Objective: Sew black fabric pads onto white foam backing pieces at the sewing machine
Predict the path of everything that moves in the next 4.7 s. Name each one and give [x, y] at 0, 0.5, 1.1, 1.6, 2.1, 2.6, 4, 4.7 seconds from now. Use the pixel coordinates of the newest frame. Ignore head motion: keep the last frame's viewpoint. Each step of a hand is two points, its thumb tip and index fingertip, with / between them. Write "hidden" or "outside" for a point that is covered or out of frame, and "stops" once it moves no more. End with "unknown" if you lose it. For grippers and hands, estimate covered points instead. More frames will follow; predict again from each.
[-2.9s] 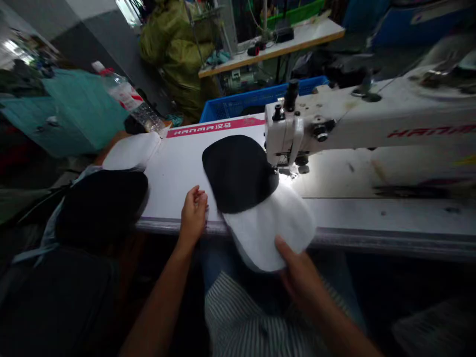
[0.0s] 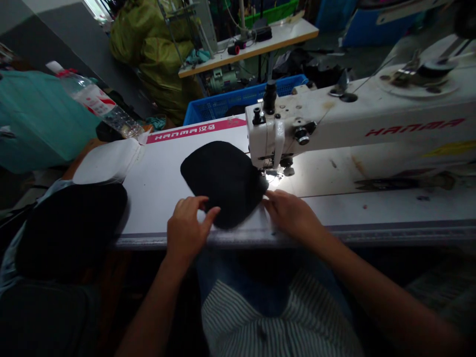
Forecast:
black fabric pad: [223, 182] [219, 174] [219, 175] [217, 181] [218, 193] [218, 191] [214, 175] [213, 173]
left hand: [223, 209]/[215, 202] [249, 201]/[262, 191] [252, 206]/[261, 191] [263, 196]/[260, 179] [259, 199]/[262, 183] [257, 201]/[264, 188] [258, 190]/[260, 176] [255, 190]/[259, 178]
right hand: [262, 200]/[261, 203] [265, 205]/[261, 199] [270, 197]/[262, 188] [271, 197]/[266, 191] [272, 207]/[267, 203] [271, 215]/[265, 205] [266, 203]/[260, 195] [271, 193]/[263, 187]

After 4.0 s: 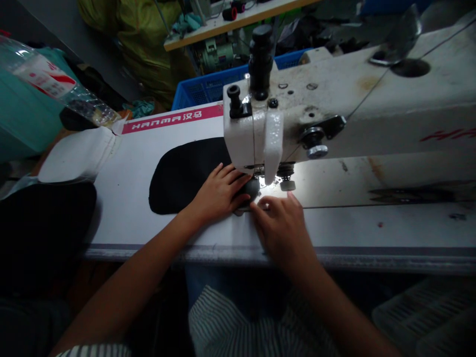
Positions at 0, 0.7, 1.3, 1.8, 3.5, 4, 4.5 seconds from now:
black fabric pad: [197, 177] [196, 174] [195, 206] [214, 234] hidden hidden hidden
white foam backing piece: [77, 155] [77, 155] [77, 155] [77, 155] [68, 154] [64, 154] [155, 202]
left hand: [249, 198]/[252, 179] [245, 198]/[251, 182] [252, 186]/[247, 173] [246, 201]/[239, 174] [79, 161]/[73, 160] [78, 156]/[72, 155] [201, 217]/[195, 193]
right hand: [257, 214]/[251, 204] [264, 203]/[255, 194] [263, 195]/[258, 185] [264, 196]/[257, 187] unknown

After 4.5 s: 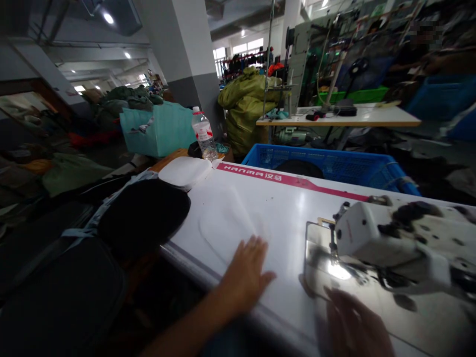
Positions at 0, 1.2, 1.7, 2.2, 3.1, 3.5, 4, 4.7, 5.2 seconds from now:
black fabric pad: [144, 216] [148, 211] [189, 245] outside [270, 335] [272, 347] [275, 334] [277, 339] [272, 326]
left hand: [275, 275]/[269, 246] [159, 237]/[163, 230] [189, 302]/[199, 284] [198, 294]/[202, 293] [245, 277]/[235, 273] [262, 325]/[261, 290] [271, 313]/[268, 307] [273, 303]/[270, 300] [241, 266]/[236, 260]

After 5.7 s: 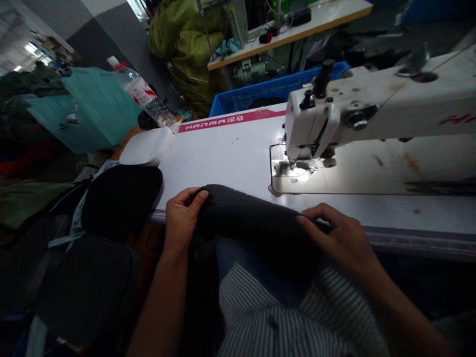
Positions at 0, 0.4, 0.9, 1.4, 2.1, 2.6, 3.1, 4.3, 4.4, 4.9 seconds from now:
black fabric pad: [254, 226] [246, 217] [264, 209] [262, 206] [263, 203] [262, 203] [262, 201] [260, 178] [261, 171] [260, 152]
left hand: [208, 192]/[207, 192] [244, 165]/[243, 164] [282, 158]/[285, 157] [278, 156]/[281, 151] [277, 248]/[289, 248] [277, 246]/[286, 240] [274, 246]/[285, 240] [291, 198]/[299, 187] [291, 192]/[298, 181] [287, 186]/[292, 173]
right hand: [300, 219]/[304, 222] [289, 237]/[279, 220] [300, 229]/[291, 212] [300, 222]/[292, 208] [328, 248]/[317, 236] [319, 255]/[309, 240] [309, 252]/[299, 239] [307, 217]/[293, 209] [304, 209]/[292, 201] [296, 176]/[286, 177]

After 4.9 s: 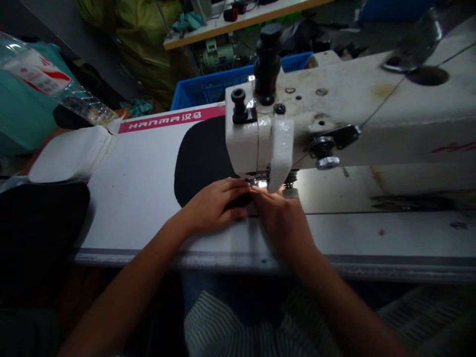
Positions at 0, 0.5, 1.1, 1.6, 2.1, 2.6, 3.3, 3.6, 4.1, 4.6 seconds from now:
black fabric pad: [212, 167] [210, 164] [198, 192] [198, 195] [196, 205] [194, 204] [199, 206] [199, 204] [197, 186] [196, 209]
left hand: [246, 211]/[252, 192] [235, 209]/[243, 205] [253, 194]/[255, 197] [235, 209]/[247, 194] [241, 219]/[245, 200] [222, 240]/[236, 228] [231, 243]/[246, 233] [230, 242]/[246, 233] [238, 208]/[250, 198] [255, 201]/[252, 187]
right hand: [256, 197]/[246, 197] [269, 204]/[256, 195] [268, 198]/[260, 197] [267, 200]/[256, 190] [270, 232]/[259, 222] [255, 256]/[243, 242] [246, 259]/[238, 248] [266, 230]/[259, 215] [264, 204]/[256, 194] [265, 203]/[258, 193]

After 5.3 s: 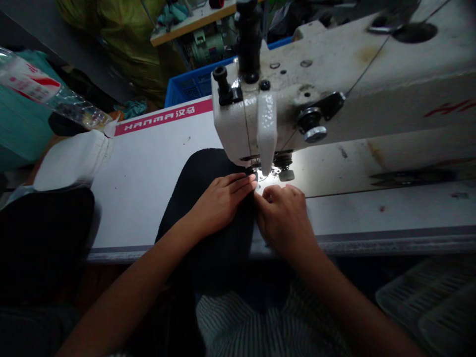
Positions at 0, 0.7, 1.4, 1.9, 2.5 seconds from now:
black fabric pad: [207, 218] [211, 211] [212, 205] stops
left hand: [243, 197]/[258, 185] [246, 194]/[254, 186] [252, 249]/[253, 210] [217, 253]/[240, 238] [230, 259]/[245, 237]
right hand: [258, 204]/[254, 200] [259, 205]/[256, 200] [261, 218]/[258, 211] [257, 261]/[251, 250] [263, 260]/[256, 244]

